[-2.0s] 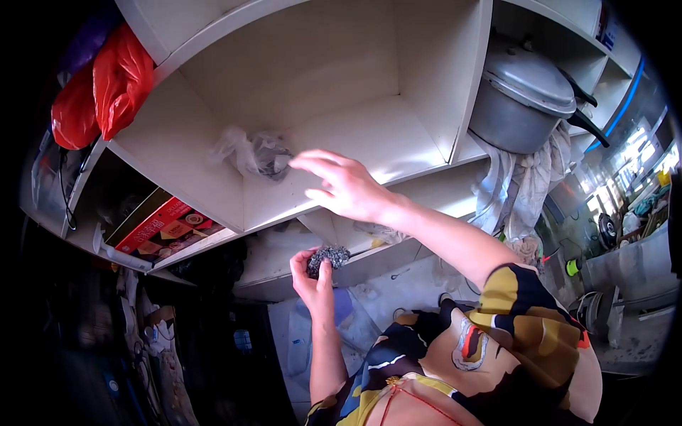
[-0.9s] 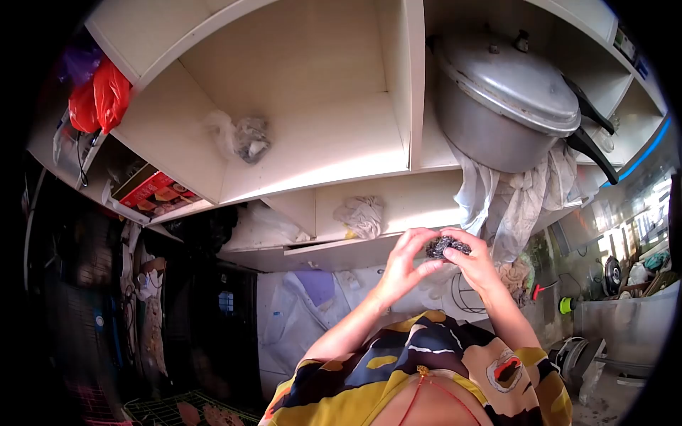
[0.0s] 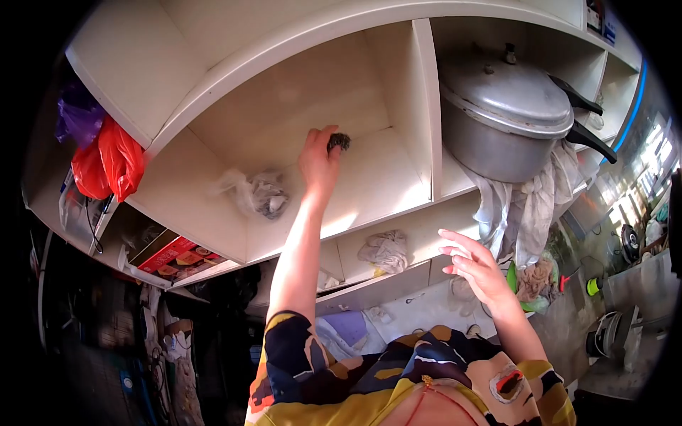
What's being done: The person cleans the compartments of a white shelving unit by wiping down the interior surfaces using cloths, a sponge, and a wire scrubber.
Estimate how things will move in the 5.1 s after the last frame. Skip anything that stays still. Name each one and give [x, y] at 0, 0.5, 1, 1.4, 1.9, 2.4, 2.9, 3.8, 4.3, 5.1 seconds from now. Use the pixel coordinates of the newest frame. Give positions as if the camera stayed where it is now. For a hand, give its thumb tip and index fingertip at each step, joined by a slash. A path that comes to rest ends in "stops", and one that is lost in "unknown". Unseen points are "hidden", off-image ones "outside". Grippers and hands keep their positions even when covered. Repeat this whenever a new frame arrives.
steel wire scrubber: [338, 142] [359, 127] [350, 115] [358, 115] [444, 211] [536, 275] [559, 295] [549, 294] stops
crumpled grey-white cloth: [385, 250] [385, 250] [385, 250] [385, 250] [385, 250] [385, 250] [385, 250] [385, 250] [435, 262] [309, 91]
small yellow cloth: [379, 272] [379, 272] [379, 272] [379, 272] [379, 272] [379, 272] [379, 272] [379, 272] [408, 266] hidden
left hand: [337, 147]/[338, 132] [352, 127]/[354, 122] [347, 121]/[347, 115] [354, 125]/[356, 121] [424, 216]/[423, 207] [499, 300]/[511, 273] [479, 303]/[481, 286] [399, 252]/[378, 229] [431, 270]/[443, 258] [338, 100]/[324, 78]
right hand: [455, 259]/[447, 233] [504, 243]/[497, 226] [517, 239]/[508, 226] [516, 241]/[508, 232] [487, 260]/[475, 249] [515, 291]/[513, 279] [539, 303]/[543, 305] [539, 324]/[543, 318] [514, 325]/[513, 320] [516, 318]/[515, 314]

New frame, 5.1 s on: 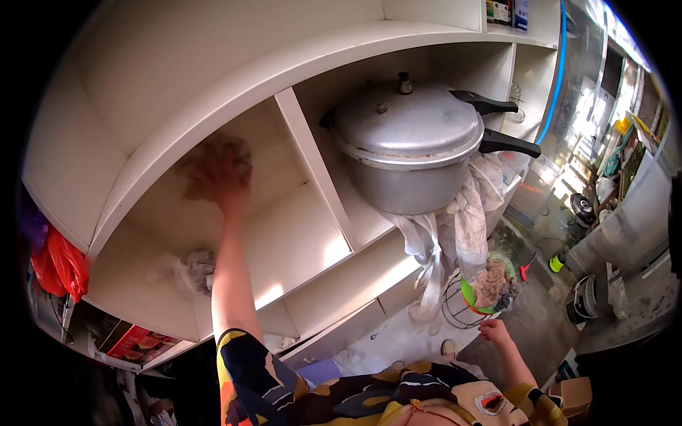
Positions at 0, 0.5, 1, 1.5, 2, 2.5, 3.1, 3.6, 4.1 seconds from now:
crumpled grey-white cloth: [218, 165] [217, 159] [256, 139] [206, 195] [259, 260] [255, 260] [254, 260] [255, 259] hidden
left hand: [246, 169]/[228, 151] [228, 159]/[227, 145] [255, 147]/[247, 127] [218, 216]/[204, 191] [271, 276]/[259, 256] stops
right hand: [478, 328]/[477, 325] [490, 319]/[488, 318] [494, 313]/[492, 310] [497, 269]/[496, 270] [182, 78]/[195, 71] [190, 81]/[194, 77] stops

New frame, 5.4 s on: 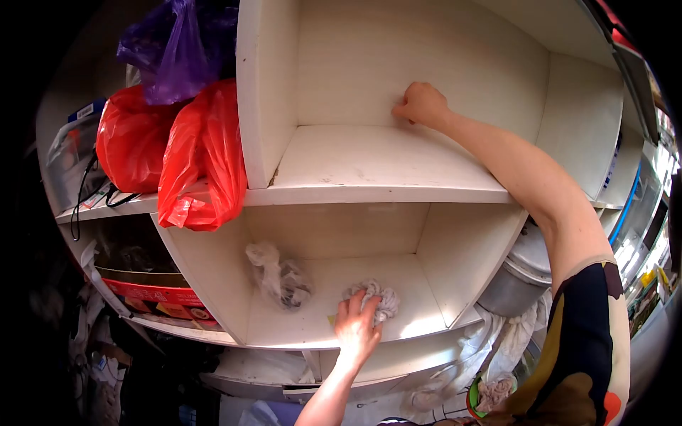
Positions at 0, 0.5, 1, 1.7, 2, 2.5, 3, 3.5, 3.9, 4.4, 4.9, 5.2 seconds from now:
crumpled grey-white cloth: [374, 300] [376, 302] [477, 27] [317, 119] [371, 89] [397, 46] [490, 75] [577, 181] [506, 153] [346, 123] [474, 149] [540, 170]
small yellow cloth: [332, 319] hidden hidden [309, 91] [389, 119] [491, 132] hidden hidden hidden [345, 137] [330, 141] [320, 144]
left hand: [373, 322]/[378, 300] [372, 322]/[373, 299] [438, 79]/[503, 43] [326, 124]/[323, 99] [394, 76]/[367, 64] [392, 45]/[410, 22] [499, 82]/[500, 58] [578, 185]/[575, 174] [515, 162]/[508, 154] [371, 131]/[349, 109] [499, 153]/[466, 132] [559, 178]/[535, 158]
right hand: [406, 112]/[411, 117] [428, 93]/[431, 96] [541, 159]/[539, 158] [548, 170]/[541, 169] [546, 171]/[541, 169] [549, 174]/[543, 176] [565, 168]/[563, 171] [585, 171]/[580, 176] [569, 161]/[565, 165] [554, 178]/[550, 181] [583, 153]/[575, 160] [573, 154]/[568, 162]

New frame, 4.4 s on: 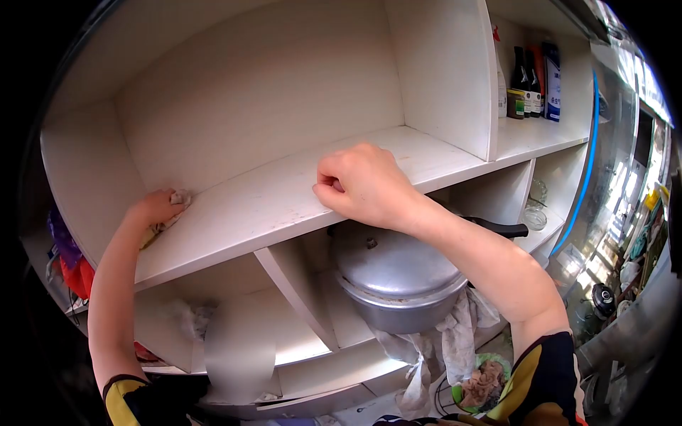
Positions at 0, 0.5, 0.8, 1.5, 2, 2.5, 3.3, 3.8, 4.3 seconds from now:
crumpled grey-white cloth: [170, 209] [222, 202] [334, 172] [225, 282] [147, 366] [120, 345] [136, 348] [138, 352] [141, 351]
small yellow cloth: [148, 237] [143, 244] [140, 248] [140, 248] [140, 248] [147, 269] [156, 256] stops
left hand: [186, 207]/[177, 190] [238, 195]/[231, 178] [351, 175]/[339, 153] [223, 300]/[220, 267] [160, 378]/[139, 357] [133, 352]/[112, 336] [148, 354]/[128, 339] [150, 356]/[130, 341] [153, 355]/[134, 341]
right hand: [329, 184]/[334, 187] [351, 123]/[348, 140] [348, 131]/[350, 146] [334, 156]/[341, 163] [129, 249]/[133, 228] [147, 291]/[145, 274] [148, 281]/[155, 268] stops

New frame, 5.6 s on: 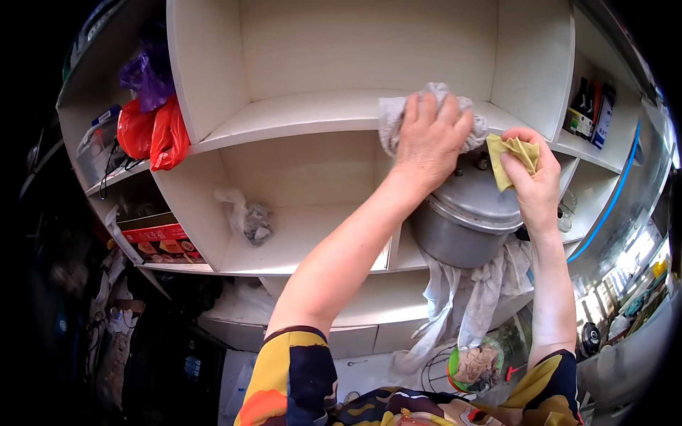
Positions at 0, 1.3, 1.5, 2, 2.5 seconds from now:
crumpled grey-white cloth: [432, 119] [542, 144] [554, 142] [538, 223] [503, 306]
small yellow cloth: [513, 158] [591, 333] [593, 334] [533, 372] [487, 367]
left hand: [450, 129]/[462, 111] [548, 154]/[565, 147] [563, 161]/[572, 154] [608, 190]/[617, 179] [512, 315]/[494, 282]
right hand: [509, 156]/[508, 142] [593, 329]/[597, 322] [595, 330]/[598, 323] [535, 368]/[537, 364] [492, 365]/[492, 365]

